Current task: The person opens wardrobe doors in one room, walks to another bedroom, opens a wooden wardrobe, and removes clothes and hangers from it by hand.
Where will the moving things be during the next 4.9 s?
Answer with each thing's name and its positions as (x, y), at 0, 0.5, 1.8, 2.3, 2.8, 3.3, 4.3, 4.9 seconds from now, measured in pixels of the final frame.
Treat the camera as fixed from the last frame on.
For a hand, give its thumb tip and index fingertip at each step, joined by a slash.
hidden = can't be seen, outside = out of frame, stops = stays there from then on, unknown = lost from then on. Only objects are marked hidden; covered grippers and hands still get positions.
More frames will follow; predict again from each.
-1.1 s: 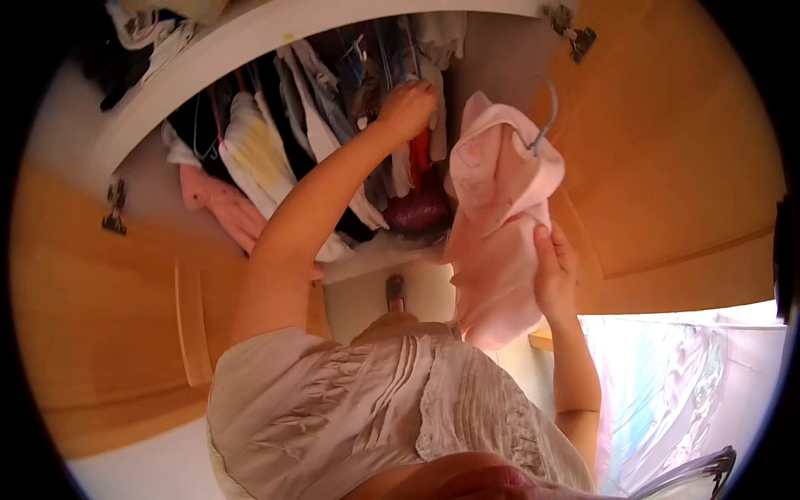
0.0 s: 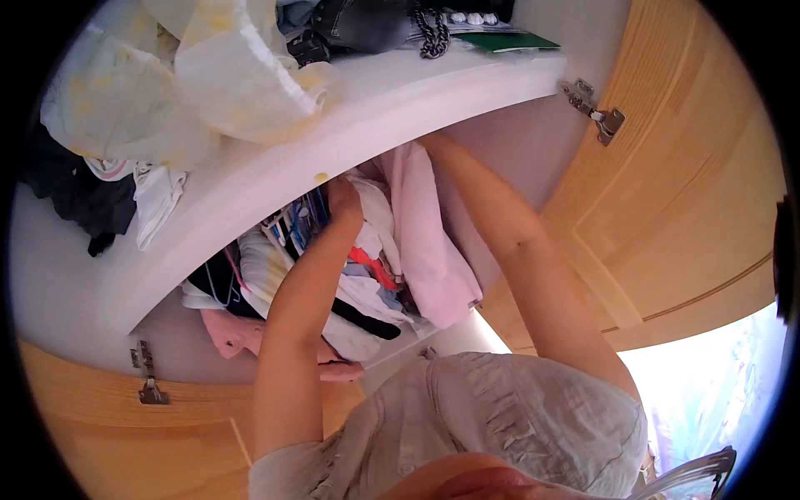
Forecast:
right wooden wardrobe door: (669, 212) (669, 212) (477, 322) (434, 356) (434, 356) (434, 356) (483, 326) (516, 330)
left wooden wardrobe door: (162, 444) (162, 444) (162, 444) (285, 490) (279, 495) outside (257, 474) (216, 455)
salmon pink jacket: (238, 335) (238, 335) (238, 335) (238, 335) (309, 360) (333, 316) (331, 369) (282, 330)
bunch of white and dark hanging clothes: (350, 269) (337, 273) (322, 348) (322, 348) (331, 279) (351, 237) (367, 335) (351, 310)
left hand: (345, 196)/(341, 181) (411, 227)/(408, 206) (375, 491)/outside outside outside outside (375, 426)/(368, 430) (339, 306)/(333, 294)
right hand: (393, 109)/(394, 95) (499, 277)/(499, 265) (450, 397)/(447, 389) (384, 388)/(381, 378) (301, 342)/(294, 332) (339, 301)/(329, 291) (436, 384)/(435, 381) (463, 393)/(472, 378)

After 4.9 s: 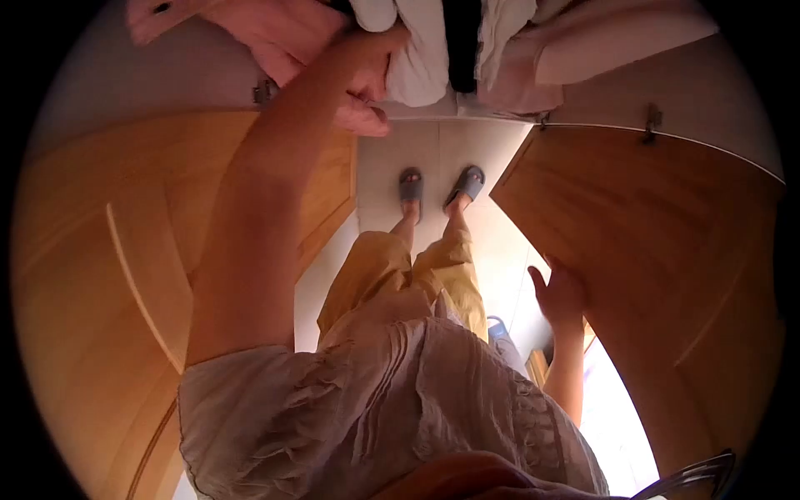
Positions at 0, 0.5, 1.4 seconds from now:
right wooden wardrobe door: (656, 262) (641, 232) (641, 232)
salmon pink jacket: (281, 44) (235, 61) (268, 44)
bunch of white and dark hanging clothes: (444, 44) (458, 33) (478, 37)
left hand: (415, 30)/(410, 9) (348, 53)/(346, 38) (362, 78)/(359, 64)
right hand: (537, 271)/(553, 254) (443, 49)/(456, 44) (457, 59)/(483, 34)

